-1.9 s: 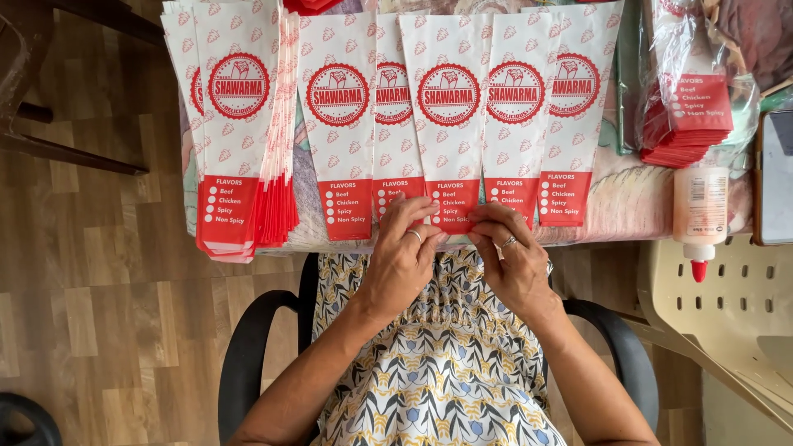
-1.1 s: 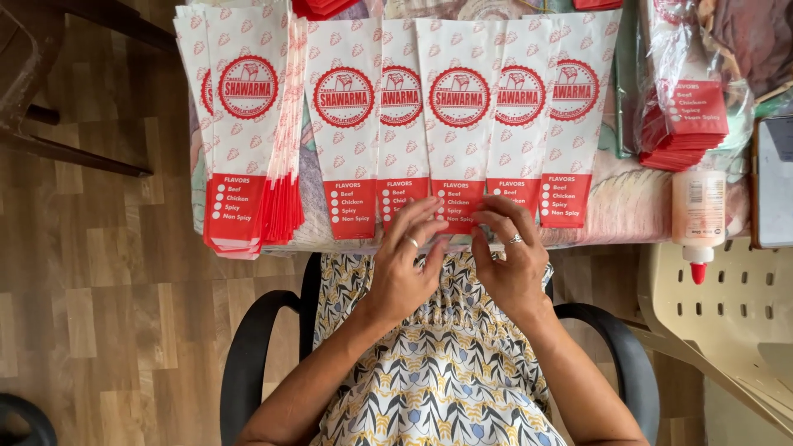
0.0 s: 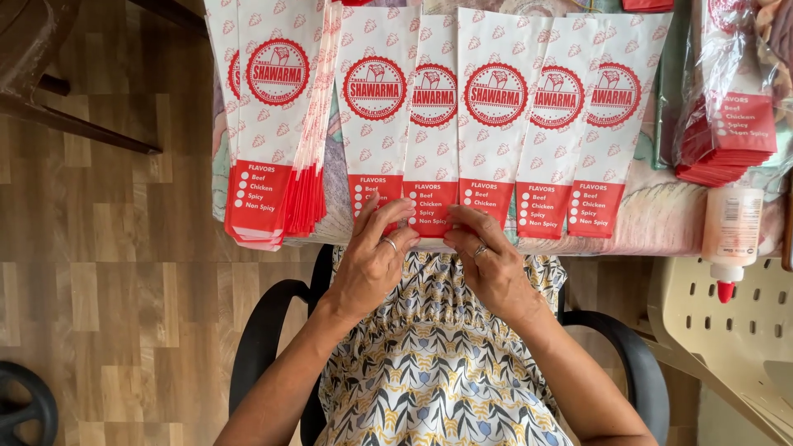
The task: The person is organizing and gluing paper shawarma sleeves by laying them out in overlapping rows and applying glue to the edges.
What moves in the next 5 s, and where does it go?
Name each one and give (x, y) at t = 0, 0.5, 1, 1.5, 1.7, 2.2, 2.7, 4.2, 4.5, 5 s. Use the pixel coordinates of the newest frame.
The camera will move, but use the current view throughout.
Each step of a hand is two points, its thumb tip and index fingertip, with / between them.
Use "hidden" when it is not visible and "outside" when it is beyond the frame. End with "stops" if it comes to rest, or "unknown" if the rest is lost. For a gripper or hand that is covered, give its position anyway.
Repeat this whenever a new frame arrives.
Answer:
red and white shawarma sleeve: (375, 118) (375, 118) (375, 118) (377, 120) (378, 120) (381, 95) (370, 106) stops
left hand: (418, 238)/(415, 234) (420, 227)/(412, 217) (424, 223)/(420, 209) (364, 239)/(370, 226) (359, 238)/(365, 221) (383, 209)/(370, 211) (371, 218)/(352, 210) (516, 224)/(524, 218) (531, 220)/(538, 210) (527, 216)/(547, 210)
right hand: (450, 235)/(448, 238) (431, 226)/(444, 215) (450, 222)/(446, 217) (389, 237)/(383, 226) (393, 242)/(385, 233) (400, 227)/(392, 209) (388, 217)/(385, 200) (562, 223)/(571, 217) (558, 217)/(563, 210) (608, 222)/(604, 210)

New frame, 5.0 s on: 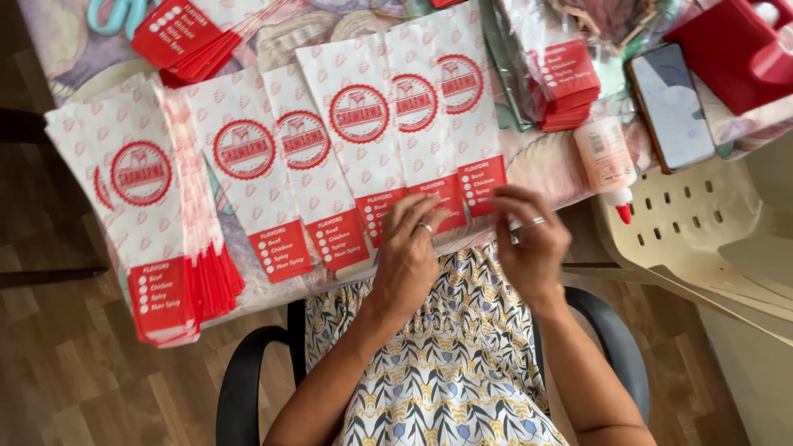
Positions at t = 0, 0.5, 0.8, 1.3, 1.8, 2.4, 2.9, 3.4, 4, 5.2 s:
red and white shawarma sleeve: (253, 175) (253, 175) (253, 175) (253, 175) (253, 175) (253, 175) (253, 175) (253, 175) (253, 175) (292, 171)
red and white shawarma sleeve: (311, 166) (311, 166) (311, 166) (311, 166) (311, 166) (311, 166) (311, 166) (311, 166) (311, 166) (327, 158)
red and white shawarma sleeve: (420, 130) (420, 130) (420, 130) (420, 130) (420, 130) (422, 132) (419, 131) (419, 131) (419, 131) (414, 146)
red and white shawarma sleeve: (466, 113) (470, 112) (469, 111) (462, 113) (462, 113) (462, 113) (462, 113) (465, 113) (450, 118) (432, 133)
left hand: (431, 227)/(445, 216) (488, 209)/(491, 200) (482, 219)/(487, 197) (335, 240)/(323, 225) (379, 242)/(382, 227) (438, 229)/(440, 216) (426, 230)/(439, 217) (478, 210)/(480, 205) (365, 241)/(366, 227) (362, 218)/(303, 175)
right hand: (498, 209)/(487, 201) (489, 204)/(507, 181) (511, 200)/(503, 179) (457, 200)/(459, 184) (394, 237)/(389, 225) (441, 221)/(438, 208) (477, 212)/(460, 200) (483, 208)/(487, 185) (438, 225)/(424, 216) (408, 216)/(420, 161)

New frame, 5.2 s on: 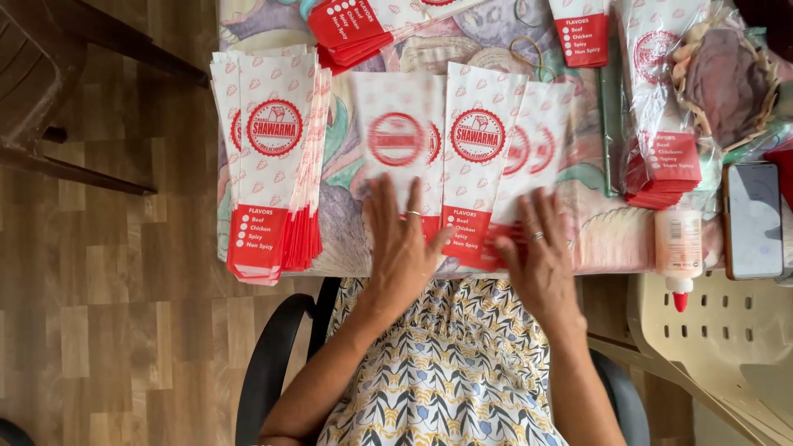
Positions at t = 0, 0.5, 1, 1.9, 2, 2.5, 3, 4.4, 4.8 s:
red and white shawarma sleeve: (475, 164) (461, 180) (478, 159) (466, 204) (468, 205) (470, 204) (469, 202) (475, 276) (482, 281)
left hand: (459, 228)/(417, 174) (472, 207)/(432, 165) (470, 182)/(419, 150) (424, 185)/(415, 132) (419, 181)/(414, 131) (424, 181)/(418, 131) (426, 178)/(417, 128) (624, 374)/(624, 279) (644, 420)/(605, 346)
right hand: (494, 239)/(521, 194) (476, 214)/(507, 172) (516, 214)/(526, 142) (563, 240)/(576, 210) (581, 252)/(591, 219) (569, 243)/(570, 229) (572, 248)/(575, 235) (599, 342)/(667, 292) (586, 352)/(640, 324)

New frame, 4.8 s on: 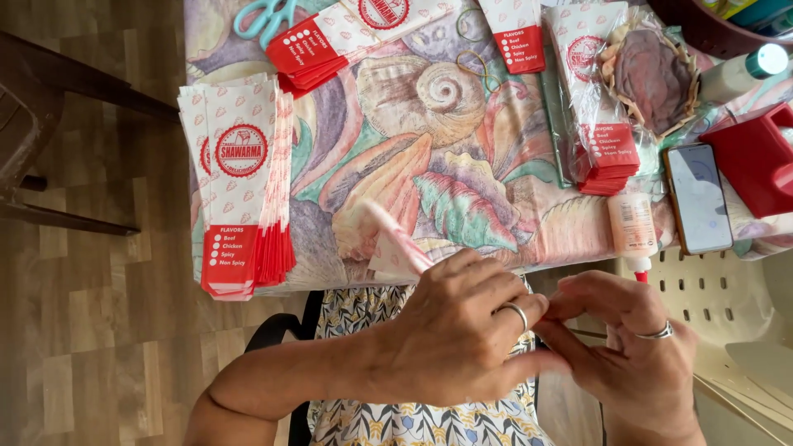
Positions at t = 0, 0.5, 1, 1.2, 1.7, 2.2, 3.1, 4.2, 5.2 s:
red and white shawarma sleeve: (431, 266) (430, 279) (432, 277) (432, 280) (432, 268) (505, 292) (554, 33) hidden hidden
red and white shawarma sleeve: hidden hidden hidden hidden hidden hidden hidden (406, 170) (448, 165)
left hand: (573, 370)/(537, 308) (517, 314)/(499, 324) (533, 338)/(522, 285) (506, 313)/(509, 304) (509, 307)/(491, 308) (464, 310)/(471, 278) (238, 185)/(208, 153) (384, 205)/(381, 157) (459, 271)/(455, 260)
right hand: (534, 324)/(575, 290) (535, 343)/(558, 316) (538, 318)/(553, 294) (539, 326)/(554, 298) (551, 306)/(540, 298) (625, 273)/(639, 255) (569, 82)/(590, 77) (413, 234)/(410, 200) (465, 260)/(468, 259)

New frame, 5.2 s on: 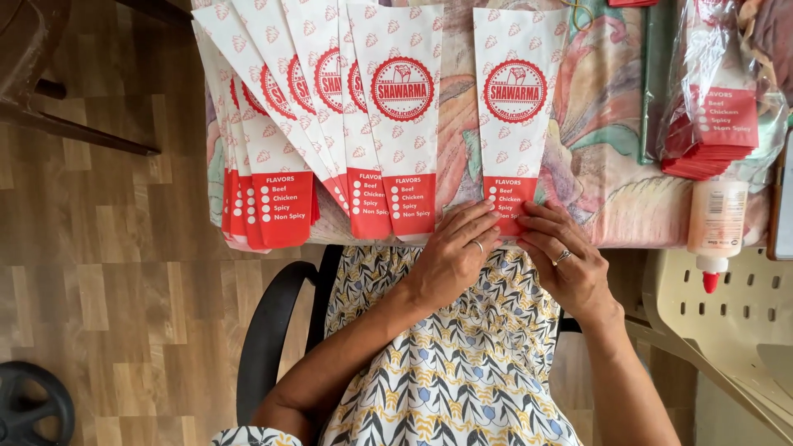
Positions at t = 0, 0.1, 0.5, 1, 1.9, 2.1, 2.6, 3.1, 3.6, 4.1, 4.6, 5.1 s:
red and white shawarma sleeve: (513, 121) (513, 123) (516, 123) (540, 124) (592, 124) (592, 124) (592, 124) (592, 124) (592, 124) (609, 122) (598, 123) (612, 129)
red and white shawarma sleeve: (404, 120) (404, 120) (404, 120) (407, 121) (508, 125) (508, 122) (508, 124) (510, 123) (512, 120) (545, 123) (554, 127) (554, 127)
red and white shawarma sleeve: (359, 121) (359, 121) (359, 121) (359, 121) (359, 121) (359, 121) (359, 121) (359, 121) (359, 121) (359, 121) (379, 117) (479, 129)
left hand: (499, 245)/(497, 233) (500, 237)/(500, 231) (489, 230)/(502, 221) (441, 215)/(465, 184) (469, 245)/(481, 221) (486, 247)/(492, 229) (492, 240)/(488, 234) (490, 230)/(490, 226) (487, 229)/(504, 210) (517, 231)/(538, 211) (396, 208)/(411, 158) (454, 215)/(481, 174)
right hand: (514, 239)/(518, 237) (517, 234)/(520, 234) (519, 230)/(526, 229) (532, 230)/(529, 211) (481, 248)/(490, 232) (496, 246)/(504, 229) (508, 245)/(511, 239) (511, 231)/(519, 234) (541, 230)/(536, 217) (584, 221)/(587, 207) (545, 229)/(541, 212) (579, 229)/(572, 215)

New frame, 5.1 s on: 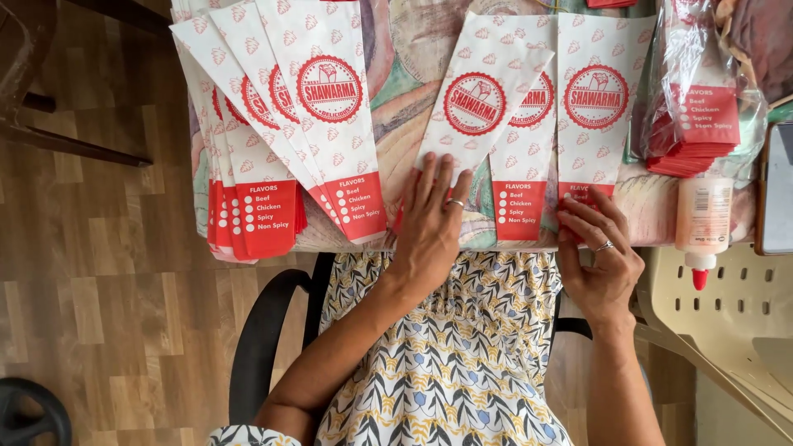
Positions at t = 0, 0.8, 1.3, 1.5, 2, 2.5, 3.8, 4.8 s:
red and white shawarma sleeve: (462, 131) (473, 129) (478, 128) (477, 127) (480, 128) (455, 132) (475, 127) (483, 127)
left hand: (442, 217)/(467, 175) (502, 198)/(493, 166) (503, 200)/(504, 175) (470, 229)/(474, 216) (463, 246)/(464, 238) (451, 206)/(452, 180) (463, 248)/(465, 241) (462, 234)/(469, 229)
right hand: (565, 228)/(558, 214) (520, 238)/(521, 222) (519, 233)/(525, 217) (509, 238)/(510, 227) (479, 246)/(483, 238) (476, 251)/(477, 246) (489, 244)/(489, 232) (492, 236)/(487, 233)

